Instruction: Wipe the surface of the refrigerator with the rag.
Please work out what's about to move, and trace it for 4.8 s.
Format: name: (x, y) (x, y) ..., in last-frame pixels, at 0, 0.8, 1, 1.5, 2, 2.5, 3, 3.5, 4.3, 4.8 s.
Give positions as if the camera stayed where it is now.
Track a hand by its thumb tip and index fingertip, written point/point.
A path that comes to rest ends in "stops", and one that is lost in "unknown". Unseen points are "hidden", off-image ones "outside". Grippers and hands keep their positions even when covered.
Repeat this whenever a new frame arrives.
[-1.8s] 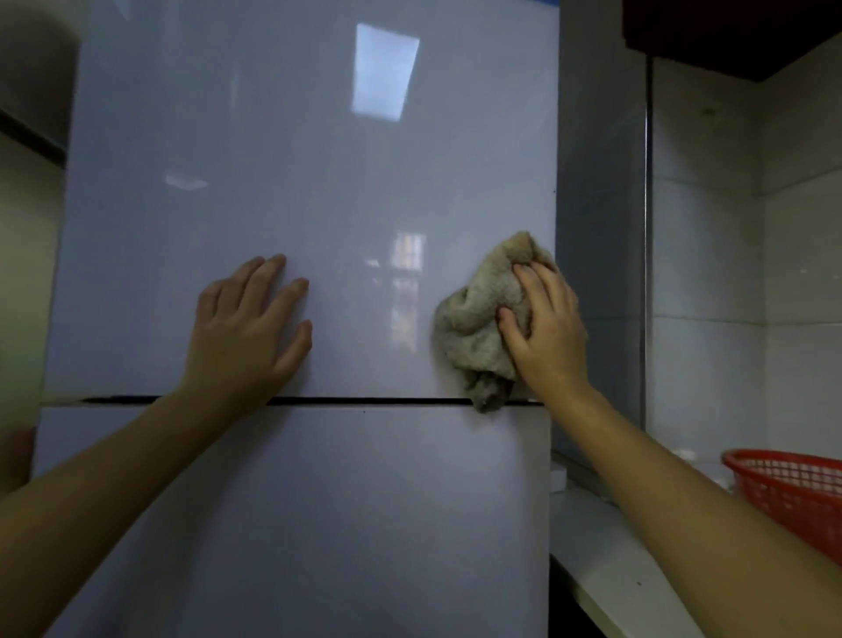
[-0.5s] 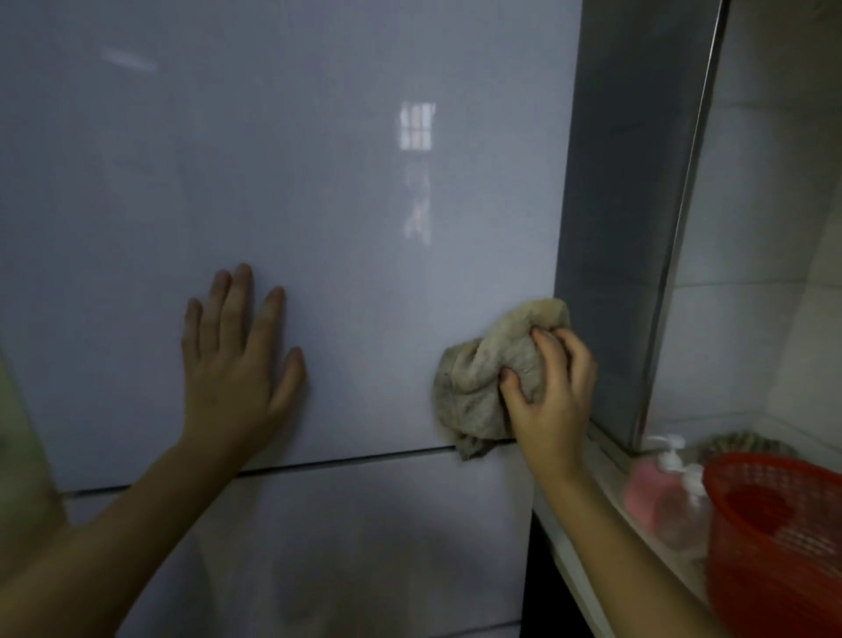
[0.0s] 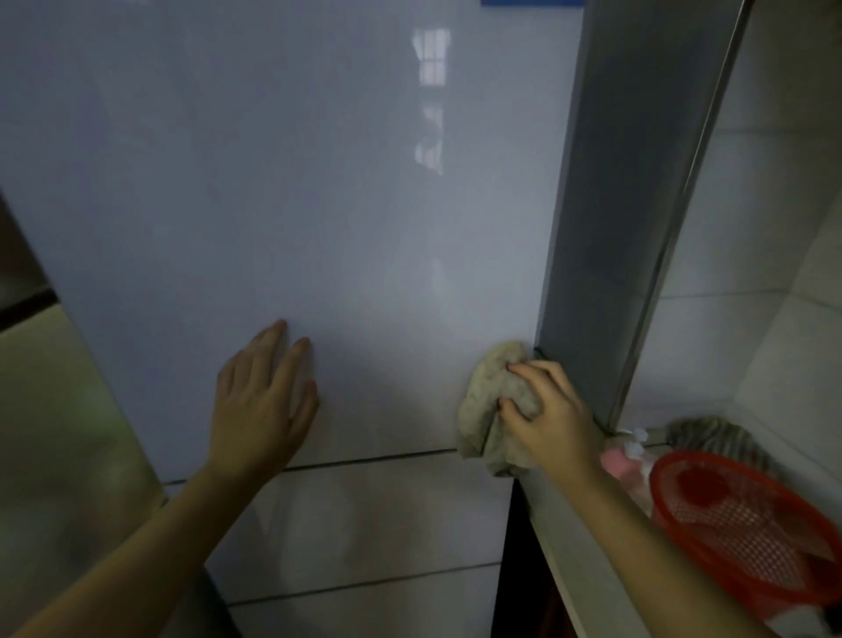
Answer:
gray rag: (500, 408) outside (235, 23) outside outside outside outside outside (493, 192) (399, 134)
left hand: (309, 381)/(295, 342) (75, 76)/(60, 32) (93, 99)/(59, 25) (64, 104)/(29, 39) (61, 134)/(18, 67) (62, 135)/(19, 62) (78, 120)/(31, 57) (171, 110)/(137, 52) (269, 166)/(235, 112) (161, 184)/(125, 136)
right hand: (503, 398)/(507, 368) outside outside outside outside outside outside outside (481, 187)/(477, 119) (387, 120)/(387, 41)

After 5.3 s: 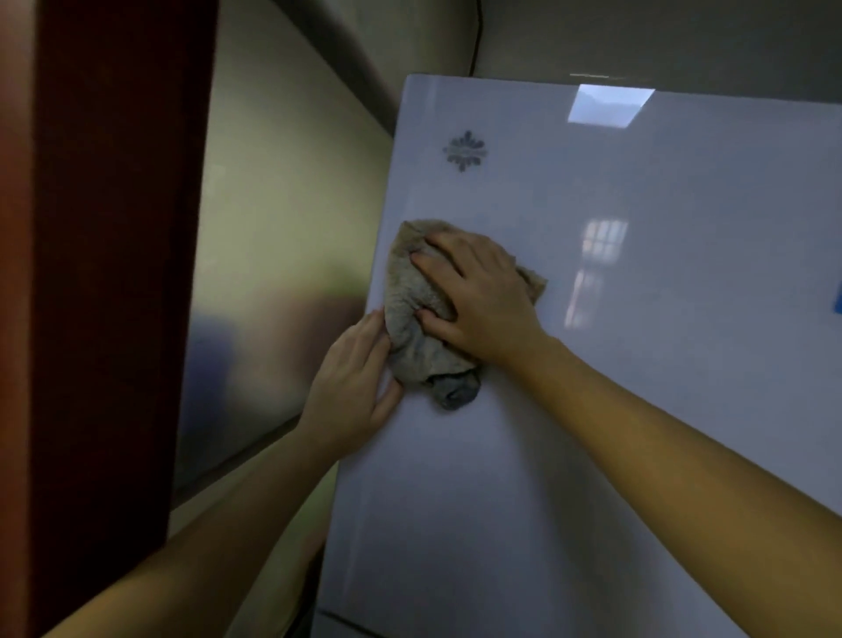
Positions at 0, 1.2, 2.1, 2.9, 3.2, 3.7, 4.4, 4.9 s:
gray rag: (438, 312) (482, 460) (717, 551) (553, 526) (417, 542) (509, 599) outside outside
left hand: (402, 367)/(390, 322) (395, 383)/(390, 346) (438, 413)/(423, 364) (426, 409)/(419, 362) (423, 408)/(418, 361) (421, 429)/(412, 383) (439, 473)/(420, 427) (444, 478)/(420, 427)
right hand: (422, 304)/(424, 252) (466, 451)/(465, 404) (700, 540)/(710, 481) (537, 515)/(537, 465) (401, 524)/(396, 487) (500, 588)/(492, 543) (592, 625)/(580, 582) outside

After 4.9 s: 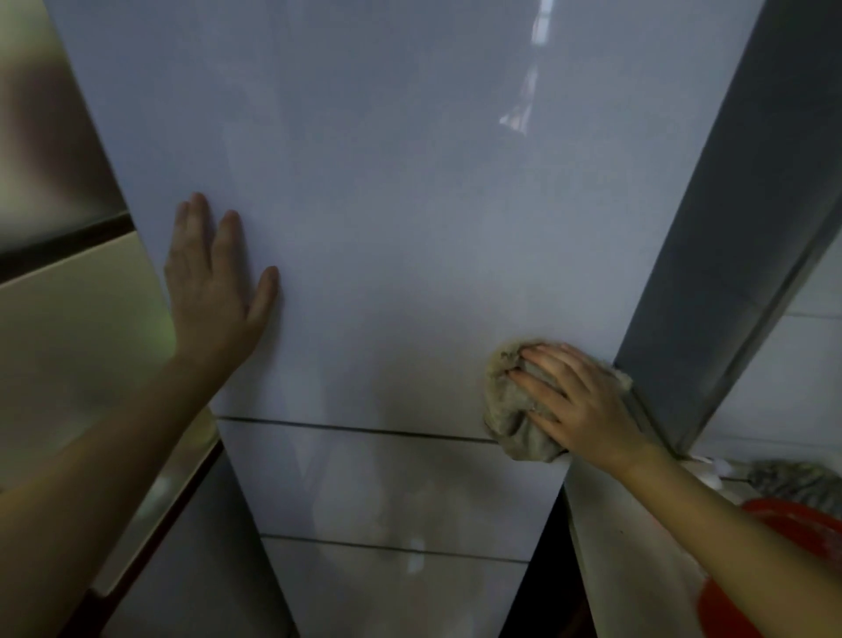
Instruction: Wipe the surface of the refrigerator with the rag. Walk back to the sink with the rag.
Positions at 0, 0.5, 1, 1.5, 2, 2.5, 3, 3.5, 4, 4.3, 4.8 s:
gray rag: (534, 401) (355, 394) (331, 414) outside outside hidden hidden hidden hidden hidden hidden
left hand: (266, 264)/(220, 214) (238, 273)/(219, 223) (246, 300)/(234, 256) (302, 557)/(315, 547) outside outside unknown
right hand: (526, 390)/(516, 360) (348, 383)/(327, 361) (339, 411)/(344, 372) outside outside unknown

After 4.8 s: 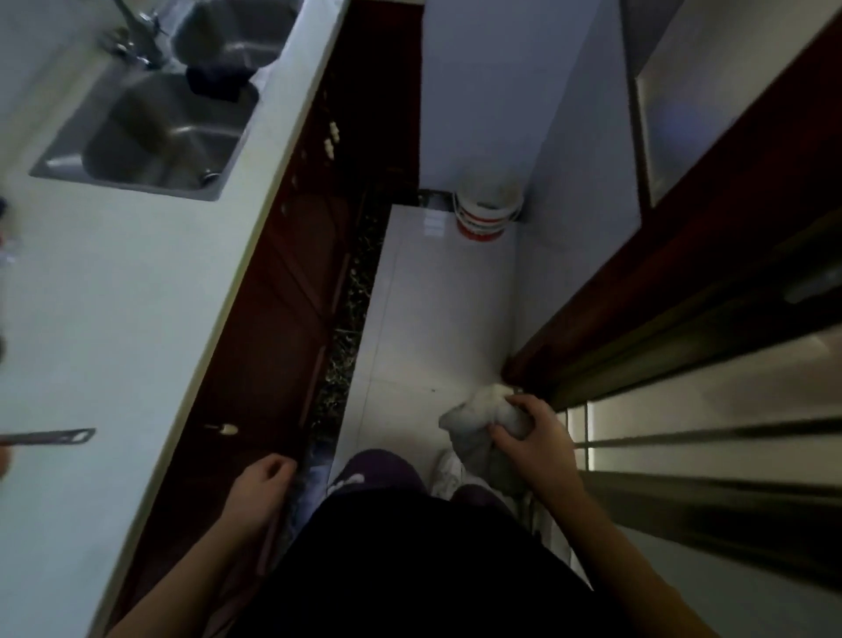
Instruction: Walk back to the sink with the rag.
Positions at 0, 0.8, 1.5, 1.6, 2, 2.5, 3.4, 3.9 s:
gray rag: (487, 434) (450, 230) (307, 137) (289, 145) (208, 163) (82, 159) (34, 209) (30, 202)
left hand: (289, 471)/(297, 482) (302, 247)/(303, 255) (244, 255)/(258, 265) (232, 260)/(253, 276) (181, 305)/(194, 302) (79, 302)/(87, 291) (66, 303)/(85, 297) (105, 306)/(119, 301)
right hand: (490, 430)/(503, 402) (450, 227)/(460, 210) (304, 130)/(295, 123) (281, 137)/(272, 130) (198, 155)/(181, 149) (63, 149)/(49, 139) (33, 194)/(6, 187) (45, 191)/(20, 187)

